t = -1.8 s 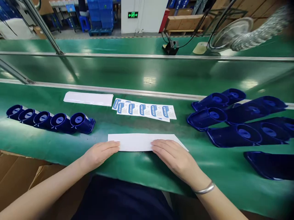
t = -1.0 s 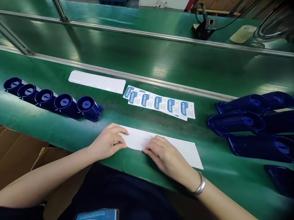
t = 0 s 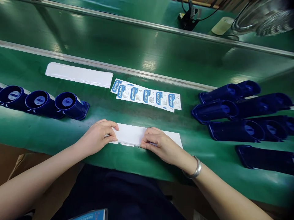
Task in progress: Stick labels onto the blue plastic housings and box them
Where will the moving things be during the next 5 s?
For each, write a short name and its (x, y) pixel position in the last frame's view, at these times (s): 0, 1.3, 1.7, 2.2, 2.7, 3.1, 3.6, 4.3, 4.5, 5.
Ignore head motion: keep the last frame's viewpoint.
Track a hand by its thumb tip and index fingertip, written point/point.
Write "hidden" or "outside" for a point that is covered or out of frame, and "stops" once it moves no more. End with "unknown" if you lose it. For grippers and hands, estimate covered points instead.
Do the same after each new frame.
label strip with white backing: (145, 137) (135, 134) (134, 133) (135, 130) (135, 130) (134, 128) (136, 132) (136, 131) (135, 131) (152, 125)
left hand: (116, 137)/(113, 142) (111, 133)/(106, 137) (111, 132)/(106, 136) (110, 130)/(106, 133) (109, 132)/(105, 133) (111, 130)/(104, 131) (112, 128)/(105, 129) (114, 118)/(108, 120) (114, 117)/(106, 122) (116, 130)/(116, 101)
right hand: (142, 144)/(145, 149) (151, 141)/(153, 146) (161, 145)/(161, 148) (165, 140)/(163, 142) (163, 136)/(162, 138) (163, 131)/(166, 136) (163, 133)/(167, 137) (164, 122)/(171, 128) (161, 122)/(169, 127) (184, 124)/(184, 130)

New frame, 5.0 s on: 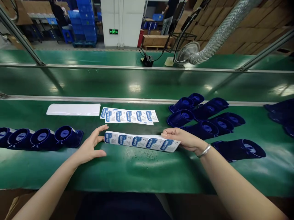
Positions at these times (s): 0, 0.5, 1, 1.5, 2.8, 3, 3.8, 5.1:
label strip with white backing: (142, 141) (148, 131) (146, 139) (155, 129) stops
blue plastic housing: (240, 150) (240, 150) (240, 150) (240, 150) (133, 131) (121, 130) (130, 135) (125, 131)
blue and white label: (111, 137) (114, 133) (119, 135) (141, 130) (149, 126) (148, 132) (149, 136) (138, 134)
blue and white label: (124, 139) (128, 133) (132, 137) hidden hidden hidden hidden (136, 125)
left hand: (108, 150)/(107, 126) (117, 136)/(112, 117) (119, 137)/(116, 120) (123, 140)/(120, 120) (129, 122)/(137, 125) (120, 122)/(126, 124) (126, 132)/(127, 123) (125, 128)/(117, 116)
right hand: (161, 135)/(167, 141) (175, 113)/(171, 115) (152, 122)/(149, 118) (141, 138)/(140, 132) (132, 150)/(148, 130) (147, 134)/(149, 129) (143, 138)/(150, 137) (133, 134)/(138, 135)

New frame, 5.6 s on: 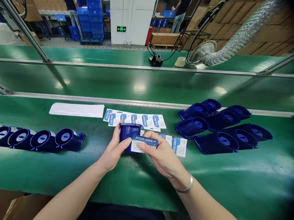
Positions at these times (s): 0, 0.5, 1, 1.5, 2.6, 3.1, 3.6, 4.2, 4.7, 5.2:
blue plastic housing: (130, 137) (130, 137) (130, 137) (130, 137) (130, 137) (128, 137) (124, 134) (128, 138) (130, 143) (133, 137)
blue and white label: (144, 144) (144, 144) (145, 144) (144, 143) (145, 142) (142, 142) (137, 138) (139, 146) (134, 150) (132, 140)
left hand: (129, 136)/(121, 119) (130, 137)/(121, 120) (136, 147)/(122, 118) (135, 146)/(121, 118) (136, 145)/(123, 119) (135, 143)/(124, 121) (129, 137)/(125, 125) (133, 147)/(128, 129) (131, 152)/(134, 134) (124, 132)/(140, 136)
right hand: (139, 144)/(143, 142) (139, 144)/(142, 142) (139, 144)/(142, 141) (141, 143)/(142, 138) (141, 143)/(142, 136) (139, 142)/(139, 134) (152, 134)/(148, 130) (152, 143)/(158, 152) (145, 142)/(146, 150) (154, 134)/(147, 125)

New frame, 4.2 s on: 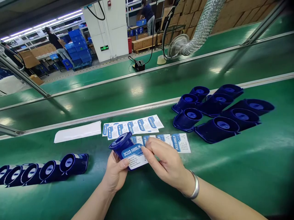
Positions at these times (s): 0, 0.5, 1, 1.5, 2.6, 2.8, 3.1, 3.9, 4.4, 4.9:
blue plastic housing: (125, 151) (125, 156) (127, 149) (136, 155) (136, 153) (134, 162) (134, 164) (133, 164) (133, 162) (133, 160)
blue and white label: (135, 156) (130, 162) (127, 153) (134, 158) (133, 155) (129, 167) (131, 169) (128, 168) (128, 165) (128, 162)
left hand: (129, 159)/(125, 141) (126, 165)/(129, 146) (118, 146)/(134, 146) (124, 147)/(143, 152) (131, 156)/(134, 142) (126, 148)/(131, 147) (129, 153)/(132, 148) (127, 152)/(133, 149) (134, 160)/(133, 149) (140, 167)/(134, 148)
right hand: (144, 151)/(152, 159) (139, 152)/(143, 159) (144, 141)/(140, 133) (144, 143)/(133, 134) (143, 148)/(138, 132) (141, 170)/(132, 145) (143, 166)/(133, 147) (141, 172)/(131, 150) (140, 167)/(132, 148) (141, 165)/(133, 146)

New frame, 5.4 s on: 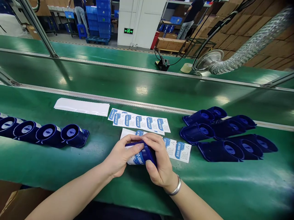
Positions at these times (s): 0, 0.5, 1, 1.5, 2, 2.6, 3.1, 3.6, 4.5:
blue plastic housing: (141, 153) (143, 149) (140, 149) (140, 145) (140, 143) (144, 143) (140, 146) outside outside
blue and white label: (136, 156) (138, 150) (135, 150) (136, 146) (135, 144) (142, 144) (139, 146) hidden hidden
left hand: (144, 143)/(143, 139) (152, 161)/(140, 137) (144, 140)/(142, 139) (150, 156)/(139, 136) (150, 154)/(140, 137) (149, 157)/(144, 134) (142, 162)/(129, 137) outside (77, 144)/(33, 131)
right hand: (146, 162)/(142, 140) (154, 151)/(148, 133) (151, 149)/(145, 132) (153, 143)/(146, 129) (152, 142)/(146, 129) (162, 135)/(149, 126) (160, 136)/(146, 127) unknown

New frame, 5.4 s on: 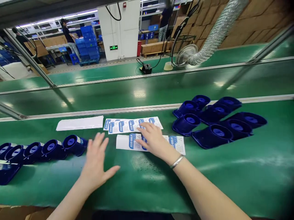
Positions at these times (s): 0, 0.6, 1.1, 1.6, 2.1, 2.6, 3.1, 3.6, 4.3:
blue plastic housing: (186, 125) (186, 125) (160, 117) (124, 143) (126, 143) (127, 142) stops
blue and white label: (135, 142) (181, 95) (191, 96) (144, 145) stops
left hand: (115, 162)/(106, 139) (135, 159)/(129, 138) (134, 151)/(138, 137) (126, 138)/(129, 137) (127, 139)/(129, 133) (127, 139)/(124, 127) (128, 139)/(124, 128) (128, 140)/(125, 129) (129, 140)/(126, 130)
right hand: (138, 139)/(138, 130) (172, 113)/(180, 99) (156, 128)/(181, 107) (145, 143)/(150, 142) (140, 143)/(145, 142) (136, 147)/(143, 144) (135, 145)/(143, 144) stops

